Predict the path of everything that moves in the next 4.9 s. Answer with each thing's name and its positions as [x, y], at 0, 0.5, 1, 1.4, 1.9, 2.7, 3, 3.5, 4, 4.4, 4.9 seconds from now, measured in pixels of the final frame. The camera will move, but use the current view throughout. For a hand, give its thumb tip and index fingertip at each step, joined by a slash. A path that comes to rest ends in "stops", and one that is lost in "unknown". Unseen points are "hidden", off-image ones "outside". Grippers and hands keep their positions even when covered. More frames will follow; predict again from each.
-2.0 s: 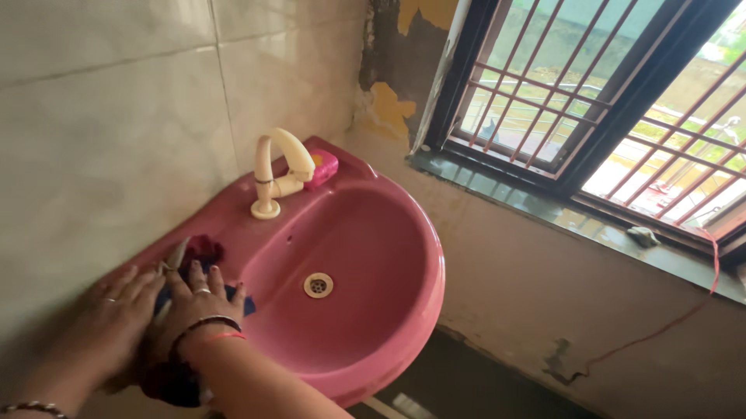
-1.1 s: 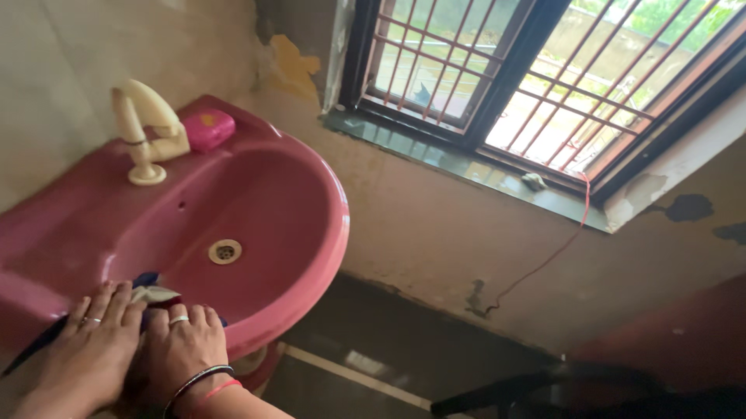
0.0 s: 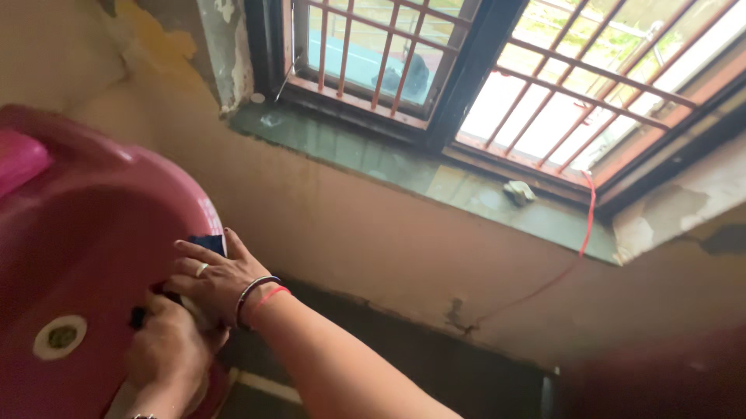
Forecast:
multicolored striped cloth: [186, 297] [144, 207] [116, 182] [157, 222] [149, 392] hidden hidden hidden hidden hidden hidden
left hand: [228, 323]/[145, 299] [208, 220]/[152, 186] [187, 178]/[136, 144] [217, 242]/[183, 210] [166, 391]/[134, 351] unknown
right hand: [216, 311]/[172, 288] [166, 204]/[137, 188] [150, 176]/[110, 159] [174, 221]/[155, 201] [153, 379]/[135, 347] unknown

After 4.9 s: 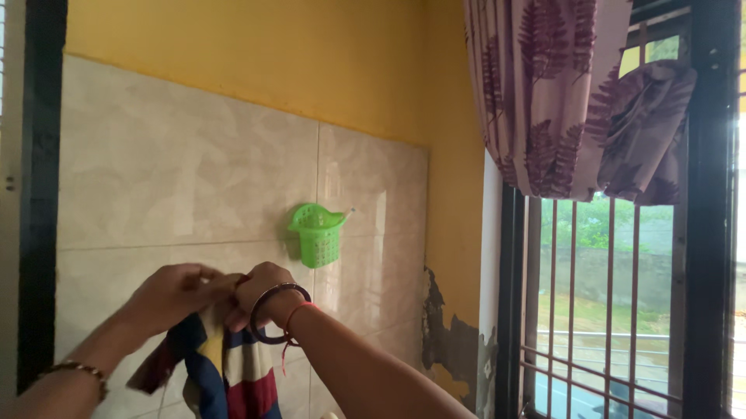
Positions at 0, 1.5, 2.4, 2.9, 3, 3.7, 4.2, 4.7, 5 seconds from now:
multicolored striped cloth: [221, 363] [177, 155] [168, 119] [194, 132] [190, 138] [160, 172] [152, 138] [179, 143] [228, 135]
left hand: [229, 287]/[223, 290] [177, 156]/[176, 128] [165, 79]/[157, 72] [196, 101]/[191, 81] [190, 108]/[187, 84] [155, 159]/[140, 131] [151, 110]/[136, 82] [171, 112]/[156, 85] [220, 104]/[211, 94]
right hand: [240, 288]/[242, 306] [190, 144]/[187, 107] [182, 83]/[188, 83] [207, 101]/[209, 84] [202, 112]/[208, 87] [170, 155]/[167, 123] [157, 108]/[157, 78] [181, 111]/[172, 81] [226, 102]/[214, 80]

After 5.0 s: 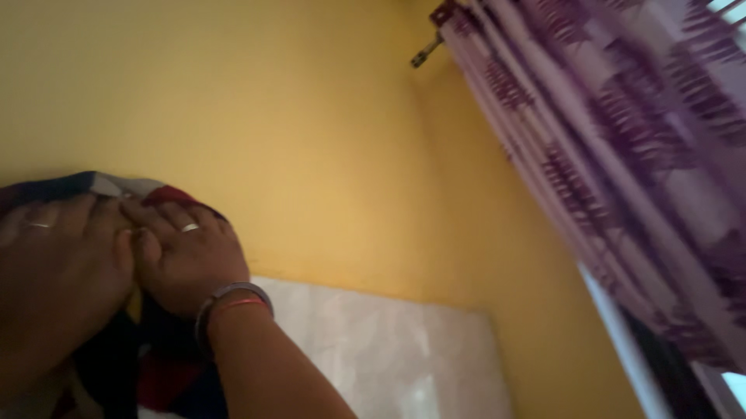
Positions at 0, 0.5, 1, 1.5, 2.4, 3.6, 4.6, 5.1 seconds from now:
multicolored striped cloth: [134, 303] [294, 289] [379, 293] [422, 304] [448, 325] [275, 318] outside outside
left hand: [125, 241]/[112, 225] [286, 246]/[272, 233] [378, 271]/[371, 257] [423, 289]/[414, 274] [451, 317]/[447, 305] [282, 291]/[281, 266] outside outside
right hand: [141, 237]/[130, 201] [305, 242]/[288, 213] [399, 267]/[391, 244] [441, 290]/[438, 269] [462, 315]/[466, 299] [293, 282]/[304, 269] outside outside

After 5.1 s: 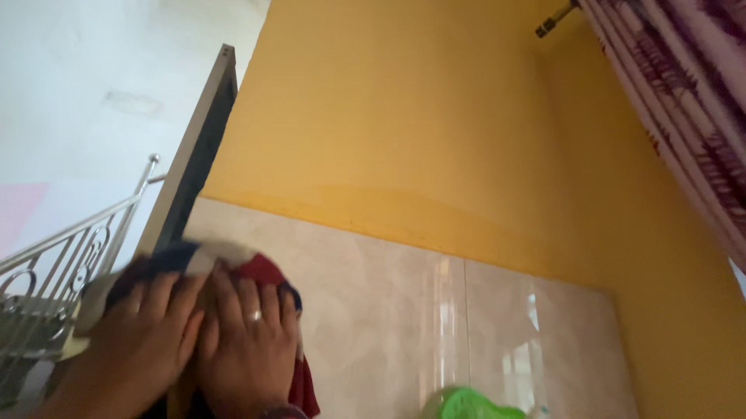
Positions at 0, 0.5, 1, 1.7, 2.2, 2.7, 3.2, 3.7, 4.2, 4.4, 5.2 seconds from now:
multicolored striped cloth: [196, 343] [224, 360] [230, 327] outside [232, 355] [240, 351] outside outside outside outside outside
left hand: [197, 321]/[195, 279] [224, 337]/[248, 285] [247, 301]/[243, 231] [204, 417]/[197, 345] [257, 294]/[261, 243] [265, 289]/[268, 240] [252, 350]/[252, 292] outside/[222, 387] outside outside outside
right hand: [210, 314]/[221, 264] [248, 298]/[247, 266] [262, 246]/[244, 212] [214, 383]/[214, 332] [268, 273]/[277, 228] [277, 269]/[283, 225] [259, 334]/[265, 285] outside/[239, 374] outside outside outside

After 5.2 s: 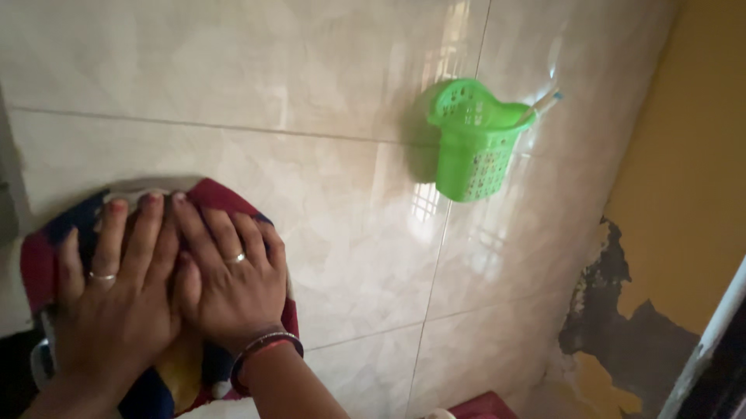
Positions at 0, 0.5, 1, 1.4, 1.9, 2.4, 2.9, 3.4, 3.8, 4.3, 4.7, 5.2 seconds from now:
multicolored striped cloth: [169, 305] [196, 378] outside outside outside outside outside outside outside outside outside outside
left hand: [183, 259]/[167, 209] [213, 345]/[204, 293] outside/[232, 381] outside/[288, 403] outside outside outside outside outside outside outside outside
right hand: [188, 257]/[184, 208] [216, 340]/[215, 288] outside/[244, 373] outside/[297, 405] outside outside outside outside outside outside outside outside

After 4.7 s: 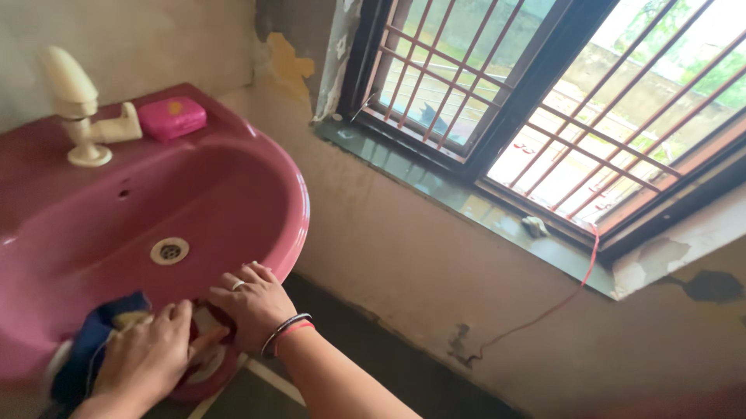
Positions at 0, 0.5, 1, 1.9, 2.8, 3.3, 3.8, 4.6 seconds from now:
multicolored striped cloth: [157, 338] [251, 232] [252, 215] [216, 273] [3, 282] outside outside [49, 208]
left hand: [216, 332]/[181, 306] [286, 220]/[254, 226] [282, 196]/[252, 200] [222, 250]/[208, 253] outside outside [19, 137]/[29, 111] [56, 220]/[73, 201]
right hand: [234, 338]/[212, 293] [286, 225]/[264, 196] [277, 198]/[253, 177] [245, 289]/[229, 242] outside outside [4, 147]/[27, 109] [34, 226]/[53, 183]

